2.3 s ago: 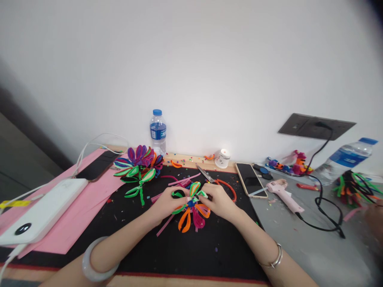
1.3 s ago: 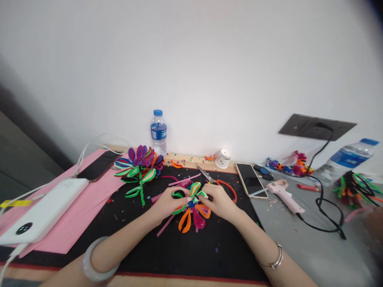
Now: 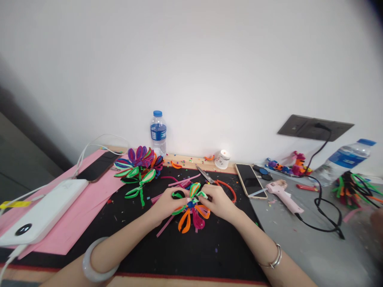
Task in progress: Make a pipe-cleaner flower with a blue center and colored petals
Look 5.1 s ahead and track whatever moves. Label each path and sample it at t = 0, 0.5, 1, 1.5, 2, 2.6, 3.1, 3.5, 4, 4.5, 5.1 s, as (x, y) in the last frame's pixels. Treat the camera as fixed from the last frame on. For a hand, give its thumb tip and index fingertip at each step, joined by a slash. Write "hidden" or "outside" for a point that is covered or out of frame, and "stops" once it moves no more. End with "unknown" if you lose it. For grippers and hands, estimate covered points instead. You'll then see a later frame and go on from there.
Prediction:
multicolored pipe-cleaner flower with blue center: (191, 205) (191, 205) (191, 205) (191, 205) (191, 206) (191, 206) (192, 206) (191, 205) (191, 205) (191, 205) (179, 178)
left hand: (191, 199)/(191, 198) (191, 199)/(191, 197) (191, 199)/(191, 198) (190, 198)/(190, 196) (191, 200)/(191, 197) (192, 199)/(191, 197) (192, 200)/(191, 197) (191, 198)/(191, 197) (191, 198)/(190, 195) (191, 197)/(191, 195) (175, 178)/(174, 174)
right hand: (200, 196)/(207, 203) (200, 196)/(207, 203) (200, 196)/(206, 203) (201, 195)/(208, 201) (200, 195)/(208, 202) (200, 196)/(208, 202) (200, 196)/(207, 202) (202, 195)/(207, 202) (201, 195)/(206, 203) (201, 194)/(207, 203) (210, 184)/(205, 202)

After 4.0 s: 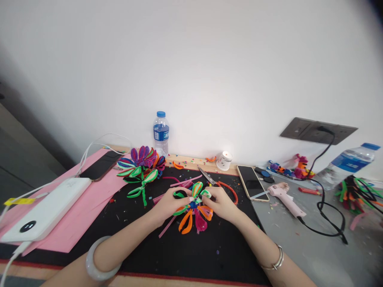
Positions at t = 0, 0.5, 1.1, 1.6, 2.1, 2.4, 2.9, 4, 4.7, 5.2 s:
multicolored pipe-cleaner flower with blue center: (193, 206) (193, 206) (181, 179) (189, 193) (190, 196) (192, 195) (193, 197) (204, 182) stops
left hand: (193, 199)/(192, 196) (193, 198)/(193, 196) (177, 179)/(177, 175) (186, 185)/(185, 183) (187, 187)/(188, 185) (188, 189)/(189, 187) (190, 192)/(192, 188) (178, 179)/(181, 181) (173, 179)/(179, 175) (175, 181)/(181, 178)
right hand: (203, 196)/(208, 204) (203, 196)/(209, 204) (212, 185)/(207, 203) (208, 191)/(201, 198) (202, 195)/(195, 196) (201, 195)/(197, 194) (201, 197)/(196, 196) (211, 183)/(208, 182) stops

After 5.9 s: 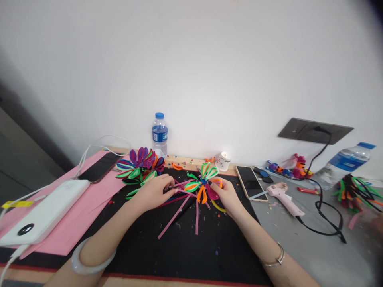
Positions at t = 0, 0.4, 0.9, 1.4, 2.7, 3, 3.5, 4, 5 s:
multicolored pipe-cleaner flower with blue center: (203, 183) (203, 182) (203, 182) (203, 183) (197, 189) (194, 193) (191, 193) (174, 183) (138, 163)
left hand: (178, 190)/(173, 190) (173, 208)/(167, 199) (175, 196)/(162, 201) (173, 176)/(166, 190) (184, 193)/(176, 198) (190, 198)/(188, 200) (188, 193)/(187, 194) unknown
right hand: (210, 183)/(206, 182) (210, 183)/(206, 182) (210, 183)/(206, 182) (210, 183)/(206, 182) (206, 190)/(201, 189) (203, 193)/(199, 193) (202, 193)/(197, 190) (210, 184)/(205, 182) (210, 184)/(206, 182)

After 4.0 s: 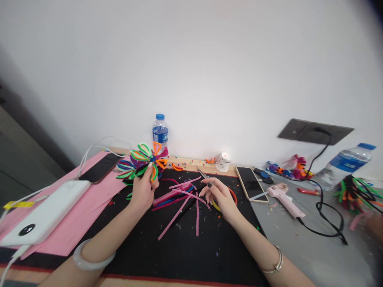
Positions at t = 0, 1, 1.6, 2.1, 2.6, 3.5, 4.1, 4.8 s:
multicolored pipe-cleaner flower with blue center: (174, 184) (139, 164) stops
right hand: (210, 185)/(206, 183) (210, 185)/(207, 183) (203, 193)/(200, 186) (203, 193)/(199, 199) (218, 179)/(196, 188) (222, 178)/(213, 178) (210, 186)/(205, 187) (204, 198)/(201, 198)

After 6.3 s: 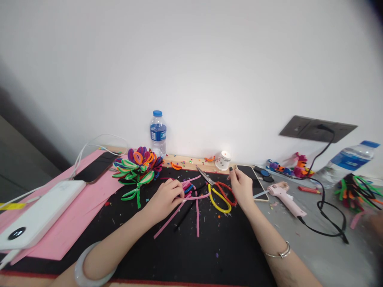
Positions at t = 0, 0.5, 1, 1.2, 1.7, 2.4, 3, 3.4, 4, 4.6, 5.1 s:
pink pipe cleaner: (191, 199) (192, 197) (192, 197) (192, 197) (192, 197) (194, 192) (193, 205) (192, 210) (191, 214) (197, 201) (195, 196)
left hand: (184, 198)/(182, 201) (187, 199)/(186, 201) (186, 197)/(185, 201) (186, 198)/(185, 201) (187, 198)/(186, 200) (182, 185)/(183, 193) (188, 193)/(191, 199) (192, 199)/(190, 200) (193, 206)/(192, 208) (195, 206)/(195, 204) (191, 201)/(195, 193)
right hand: (231, 171)/(229, 180) (208, 190)/(204, 192) (220, 179)/(222, 184) (221, 179)/(218, 180) (208, 189)/(209, 194) (211, 187)/(212, 186) (200, 198)/(195, 198) (198, 198)/(201, 198) (196, 201)/(198, 201) (200, 192)/(204, 196) (204, 188)/(209, 194)

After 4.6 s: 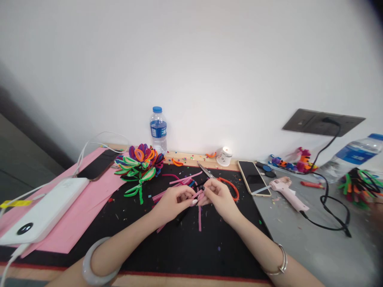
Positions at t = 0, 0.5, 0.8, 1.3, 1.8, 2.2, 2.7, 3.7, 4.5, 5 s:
pink pipe cleaner: (198, 197) (197, 191) (197, 191) (196, 190) (195, 190) (193, 190) (183, 187) hidden (189, 188) (182, 183)
black pipe cleaner: (184, 215) (184, 215) (184, 215) (184, 215) (184, 215) (184, 215) (189, 207) (189, 185) (185, 186) (185, 184)
left hand: (196, 201)/(196, 199) (192, 196)/(196, 189) (191, 195)/(195, 188) (189, 193)/(194, 183) (188, 191)/(191, 189) (190, 188)/(190, 187) (181, 178)/(182, 185) unknown
right hand: (202, 188)/(205, 191) (206, 184)/(210, 190) (205, 185)/(210, 191) (204, 185)/(208, 193) (203, 187)/(207, 196) (200, 188)/(206, 197) (199, 202)/(191, 200) (205, 190)/(198, 189) (200, 195)/(199, 192) (200, 197)/(199, 192)

